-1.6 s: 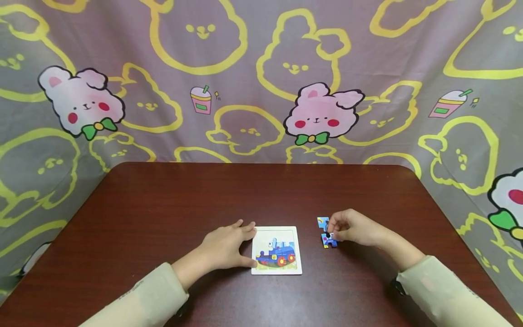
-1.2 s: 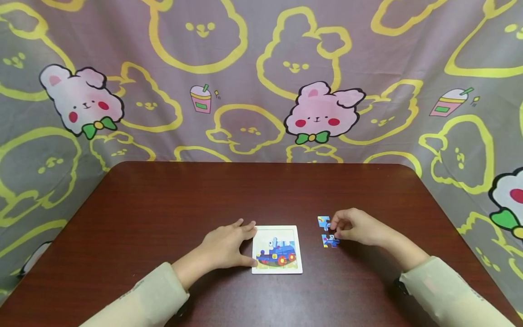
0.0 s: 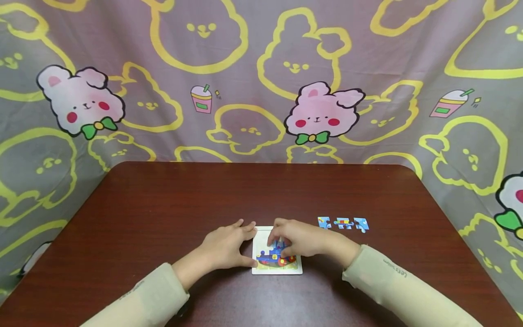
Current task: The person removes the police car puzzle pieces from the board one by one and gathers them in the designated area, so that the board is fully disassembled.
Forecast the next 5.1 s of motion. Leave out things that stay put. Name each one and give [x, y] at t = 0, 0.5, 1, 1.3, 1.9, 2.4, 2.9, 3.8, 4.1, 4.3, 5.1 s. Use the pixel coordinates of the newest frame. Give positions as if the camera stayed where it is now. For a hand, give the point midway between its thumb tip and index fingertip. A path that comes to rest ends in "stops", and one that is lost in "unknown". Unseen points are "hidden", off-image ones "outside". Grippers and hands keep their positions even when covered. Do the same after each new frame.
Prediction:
blue puzzle piece with yellow tab: [276, 250] [276, 249] [276, 250] [276, 250] [276, 249] [276, 248] [277, 247] [309, 240] [323, 238] [331, 239] [351, 240]
right hand: [274, 252] [272, 254] [273, 253] [274, 253] [274, 253] [272, 249] [273, 245] [305, 235] [319, 234] [329, 232] [347, 236]

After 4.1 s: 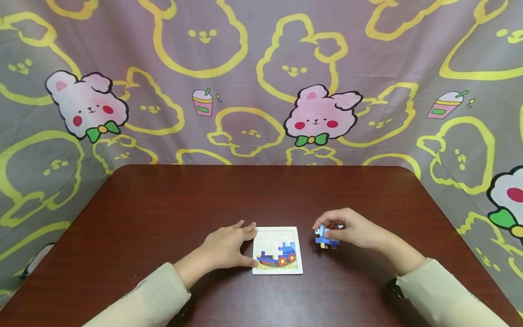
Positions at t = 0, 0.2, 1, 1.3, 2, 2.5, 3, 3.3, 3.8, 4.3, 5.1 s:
blue puzzle piece with yellow tab: [322, 237] [330, 238] [350, 239] [352, 240] [351, 243] stops
right hand: [319, 233] [328, 232] [346, 235] [346, 236] [349, 237] [337, 232] [299, 242] [285, 247] [283, 254] stops

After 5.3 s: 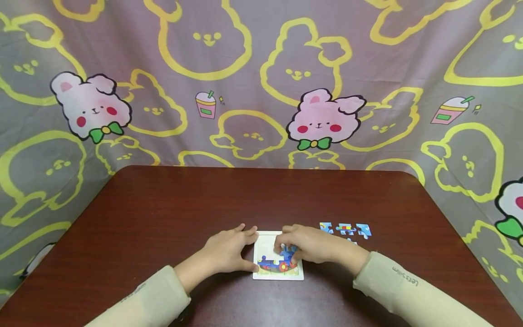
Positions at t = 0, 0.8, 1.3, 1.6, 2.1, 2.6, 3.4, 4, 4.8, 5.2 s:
blue puzzle piece with car rear: [288, 252] [288, 252] [288, 252] [289, 248] [309, 241] [335, 238] [371, 239] [374, 248] stops
right hand: [284, 260] [284, 256] [286, 253] [288, 248] [306, 238] [333, 235] [368, 235] [373, 244] [371, 239] [336, 241]

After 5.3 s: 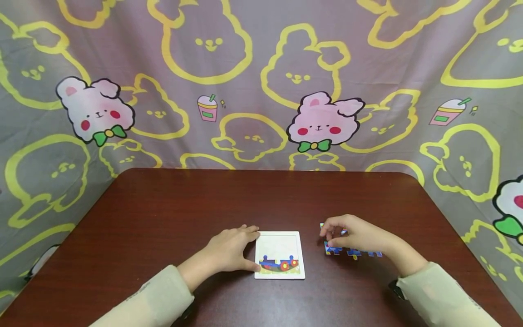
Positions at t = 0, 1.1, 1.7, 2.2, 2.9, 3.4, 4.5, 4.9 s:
corner puzzle piece with car front: [266, 267] [265, 266] [266, 265] [266, 265] [266, 265] [267, 265] [318, 261] [331, 265]
right hand: [326, 243] [268, 262] [268, 261] [267, 260] [267, 262] [269, 259] [321, 255] [332, 259]

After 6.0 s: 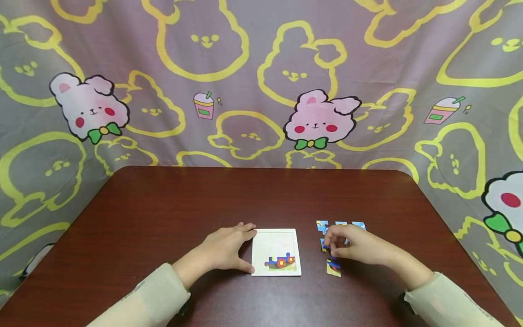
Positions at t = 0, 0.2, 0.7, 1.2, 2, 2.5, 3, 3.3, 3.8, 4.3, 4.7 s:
edge puzzle piece with red wheel: [276, 264] [276, 264] [276, 264] [276, 264] [276, 263] [276, 262] [275, 264] [275, 265] [276, 263] [289, 260] [304, 258]
right hand: [329, 252] [314, 252] [282, 260] [282, 263] [282, 263] [280, 262] [279, 264] [279, 264] [280, 260] [293, 258] [308, 256]

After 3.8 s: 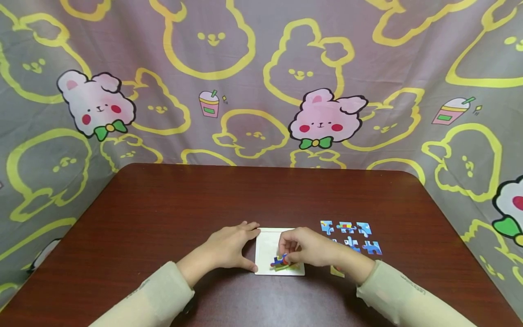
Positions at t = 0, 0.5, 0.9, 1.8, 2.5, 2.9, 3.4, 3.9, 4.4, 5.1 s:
edge puzzle piece with red wheel: [280, 263] [293, 260] [308, 258] [350, 260] [361, 268] [361, 268] [360, 269] [360, 269] [360, 269] hidden
right hand: [284, 260] [297, 258] [312, 256] [354, 256] [366, 265] [365, 263] [350, 253] [313, 251] [290, 258] [290, 263]

